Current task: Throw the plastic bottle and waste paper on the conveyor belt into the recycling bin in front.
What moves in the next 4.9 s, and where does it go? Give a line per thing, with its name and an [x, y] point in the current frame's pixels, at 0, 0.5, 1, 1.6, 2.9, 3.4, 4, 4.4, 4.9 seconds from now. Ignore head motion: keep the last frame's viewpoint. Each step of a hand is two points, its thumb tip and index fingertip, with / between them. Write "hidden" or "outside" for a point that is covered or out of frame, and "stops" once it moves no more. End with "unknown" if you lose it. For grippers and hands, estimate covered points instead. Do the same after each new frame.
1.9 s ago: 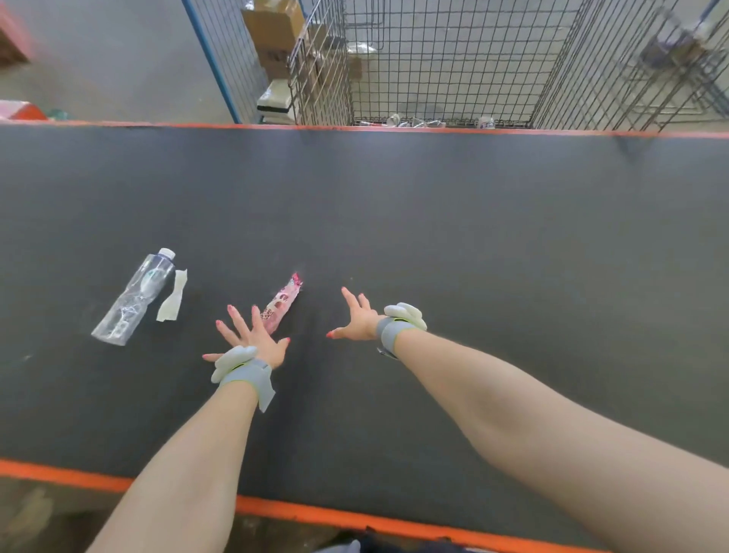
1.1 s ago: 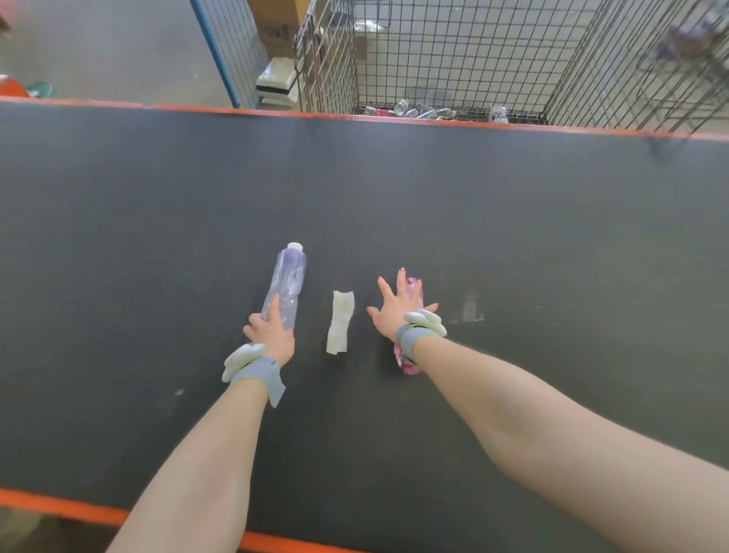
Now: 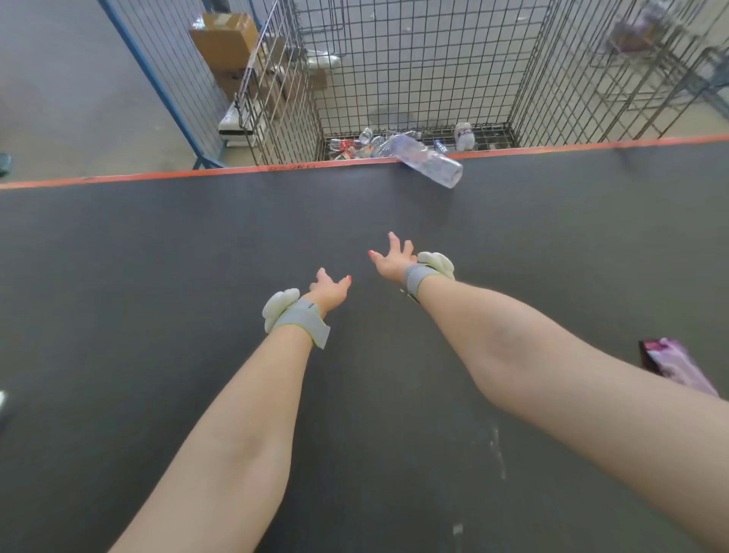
cola bottle with yellow cap: hidden hidden hidden outside [281, 441] [370, 252] hidden hidden hidden
left hand: [346, 278]/[316, 272] [362, 322]/[327, 306] [297, 427]/[263, 381] [315, 501]/[305, 454] [297, 450]/[257, 418] [378, 231]/[371, 249] [357, 302]/[332, 278] [381, 434]/[353, 392] [279, 484]/[219, 427]
right hand: [372, 253]/[393, 236] [407, 288]/[430, 265] [386, 351]/[406, 318] [349, 481]/[349, 433] [349, 437]/[351, 376] [379, 230]/[404, 207] [388, 287]/[411, 265] [406, 416]/[437, 365] [323, 467]/[337, 388]

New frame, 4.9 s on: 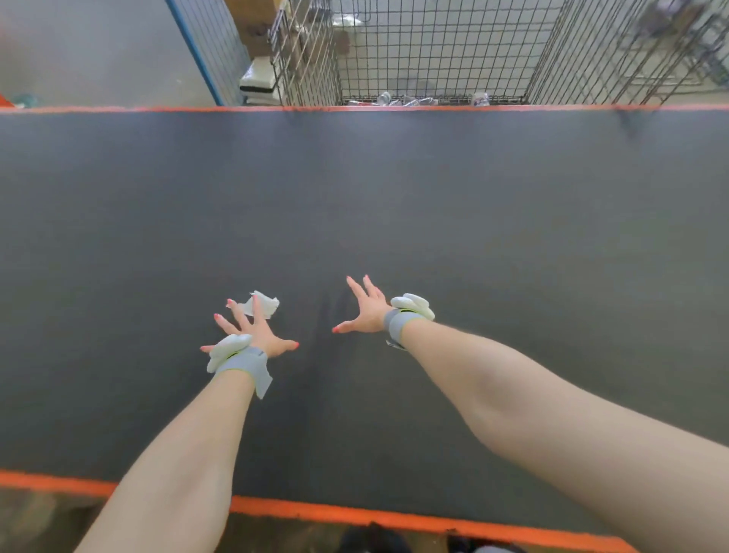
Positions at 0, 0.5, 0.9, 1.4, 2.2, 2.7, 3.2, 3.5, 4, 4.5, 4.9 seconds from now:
water bottle with blue label: hidden hidden outside outside outside [347, 203] [392, 67] [394, 84] hidden hidden hidden
left hand: [298, 344]/[252, 296] [286, 352]/[266, 333] [296, 328]/[266, 305] [258, 343]/[227, 314] [235, 334]/[202, 294] [345, 253]/[325, 232] [411, 79]/[374, 88] [392, 174]/[367, 158] [376, 302]/[354, 266] [291, 323]/[271, 290] [307, 349]/[298, 318]
right hand: [336, 331]/[351, 278] [353, 333]/[361, 309] [353, 327]/[365, 283] [340, 342]/[351, 293] [318, 330]/[330, 312] [408, 262]/[410, 246] [417, 136]/[429, 123] [407, 185]/[417, 166] [389, 300]/[401, 266] [348, 318]/[345, 279] [354, 342]/[352, 314]

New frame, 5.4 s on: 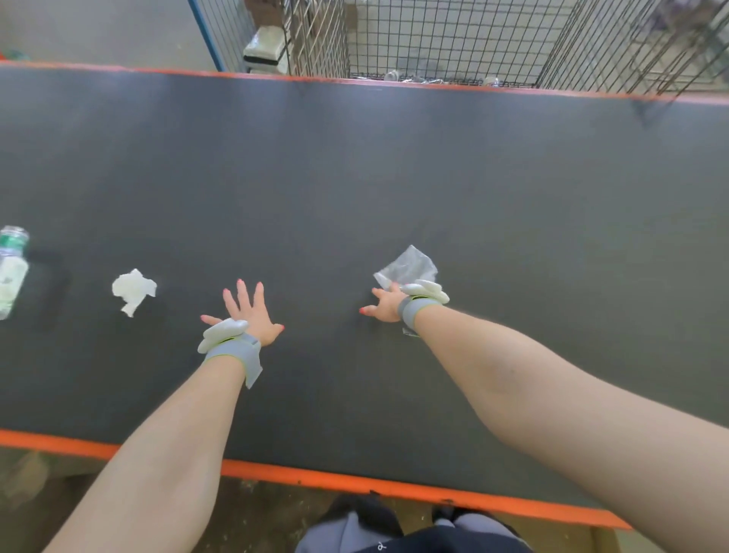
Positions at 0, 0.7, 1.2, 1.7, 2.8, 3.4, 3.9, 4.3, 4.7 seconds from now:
clear bottle with green neck band: [10, 274] [10, 274] [253, 293] [347, 223] [425, 36] hidden hidden hidden hidden
red-capped bottle with red and teal label: hidden hidden hidden hidden hidden [155, 300] [155, 300] [155, 300] [319, 292]
left hand: [279, 325]/[256, 284] [264, 343]/[277, 305] [266, 338]/[262, 291] [351, 254]/[346, 225] [389, 220]/[374, 196] [372, 343]/[358, 312] [338, 317]/[320, 282] [258, 297]/[246, 270] [262, 312]/[252, 287]
right hand: [365, 311]/[376, 288] [361, 314]/[342, 281] [337, 313]/[324, 268] [389, 263]/[388, 219] [400, 194]/[417, 165] [419, 346]/[443, 308] [396, 313]/[413, 269] [327, 324]/[347, 282] [308, 326]/[327, 277]

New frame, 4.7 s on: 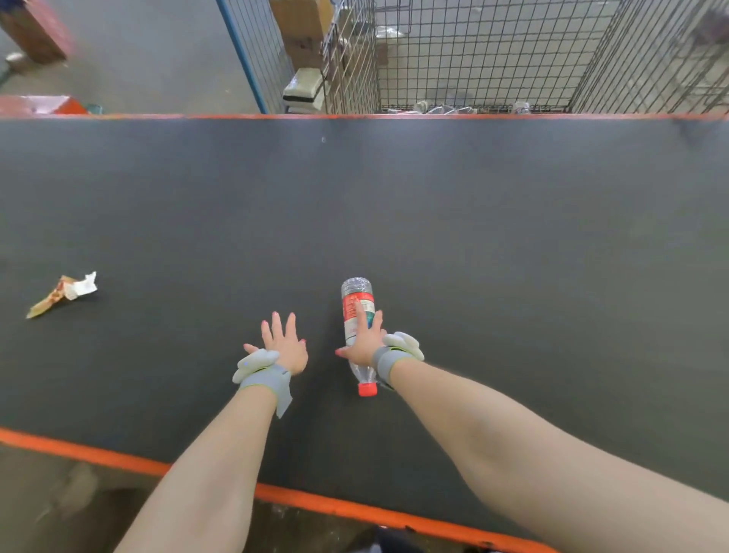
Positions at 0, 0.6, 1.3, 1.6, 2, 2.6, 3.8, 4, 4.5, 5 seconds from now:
red-capped bottle with red and teal label: [360, 331] [461, 148] [497, 111] [509, 99] [509, 99] [509, 99] [509, 99] [509, 99] hidden hidden
ribbed bottle with red and white label: hidden hidden [202, 275] [202, 275] [202, 275] [407, 271] hidden hidden hidden hidden
left hand: [298, 339]/[289, 314] [399, 214]/[389, 192] [385, 258]/[371, 235] [370, 351]/[360, 307] [384, 334]/[370, 306] [402, 291]/[385, 262] [411, 259]/[392, 227] [376, 325]/[375, 285] [376, 320]/[372, 290] [370, 346]/[366, 321]
right hand: [342, 353]/[360, 305] [439, 168]/[469, 154] [411, 237]/[428, 210] [386, 330]/[397, 286] [410, 342]/[412, 302] [441, 300]/[448, 262] [441, 232]/[453, 202] [428, 289]/[437, 254] [415, 331]/[427, 291] [423, 369]/[421, 334]

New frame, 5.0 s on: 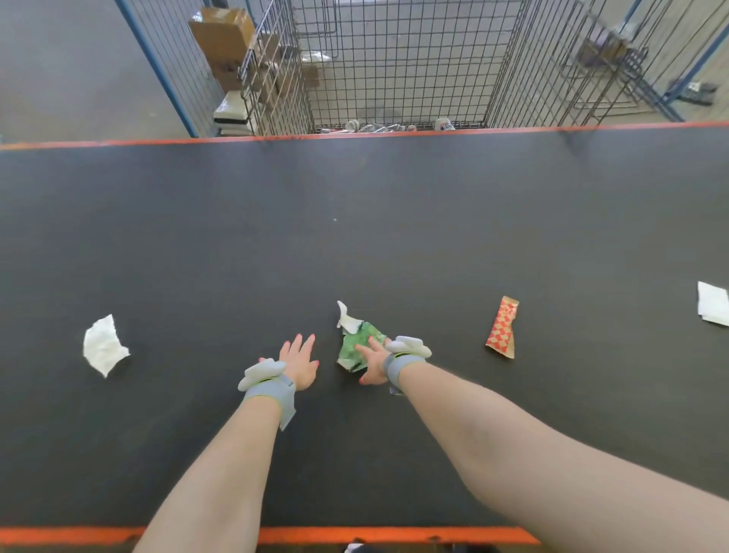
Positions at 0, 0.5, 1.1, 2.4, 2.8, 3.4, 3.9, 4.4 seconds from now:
clear bottle with green cap: hidden outside outside [342, 158] [338, 89] hidden hidden hidden
unlabelled bottle with white cap: hidden hidden hidden hidden [155, 306] [281, 326] [365, 338] [430, 249]
long white paper strip: hidden hidden hidden hidden [136, 265] [136, 265] [291, 312] [382, 282]
left hand: [310, 361]/[304, 336] [275, 372]/[260, 335] [280, 366]/[277, 346] [339, 136]/[342, 163] [335, 182]/[309, 183] [291, 329]/[279, 319] [280, 342]/[266, 328] [326, 272]/[315, 258]
right hand: [362, 377]/[359, 342] [343, 364]/[333, 323] [335, 365]/[326, 324] [371, 194]/[381, 167] [363, 181]/[378, 160] [351, 331]/[359, 298] [373, 352]/[346, 330] [421, 262]/[412, 248]

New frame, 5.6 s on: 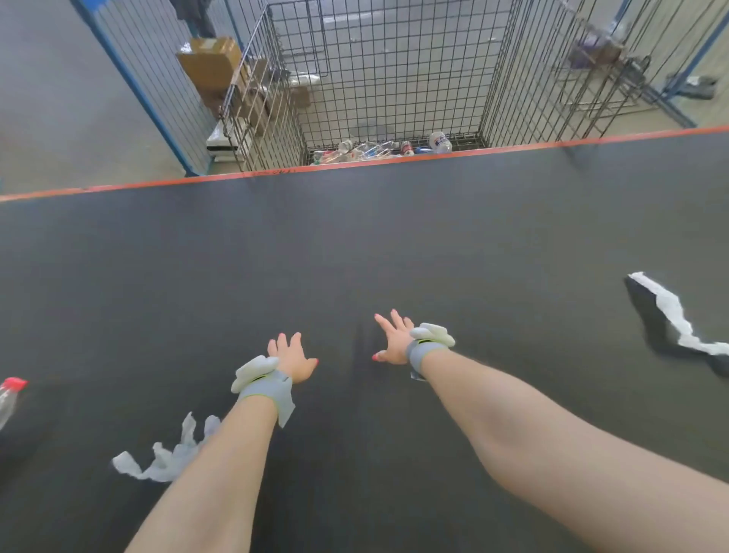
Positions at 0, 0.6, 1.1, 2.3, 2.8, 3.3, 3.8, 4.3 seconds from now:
water bottle with red cap and label: [7, 402] [7, 402] [232, 409] [351, 141] hidden hidden hidden hidden
water bottle with red cap and label: hidden hidden hidden hidden hidden [95, 490] [266, 445] [365, 463]
left hand: [313, 357]/[293, 331] [277, 418]/[261, 393] [246, 440]/[224, 399] [333, 197]/[308, 198] [319, 290]/[290, 277] [309, 368]/[279, 352] [280, 401]/[255, 382] [290, 411]/[272, 391]
right hand: [373, 357]/[377, 315] [351, 463]/[339, 399] [367, 386]/[344, 345] [374, 175]/[382, 153] [372, 282]/[374, 249] [381, 358]/[383, 320] [353, 434]/[346, 371] [385, 463]/[358, 424]

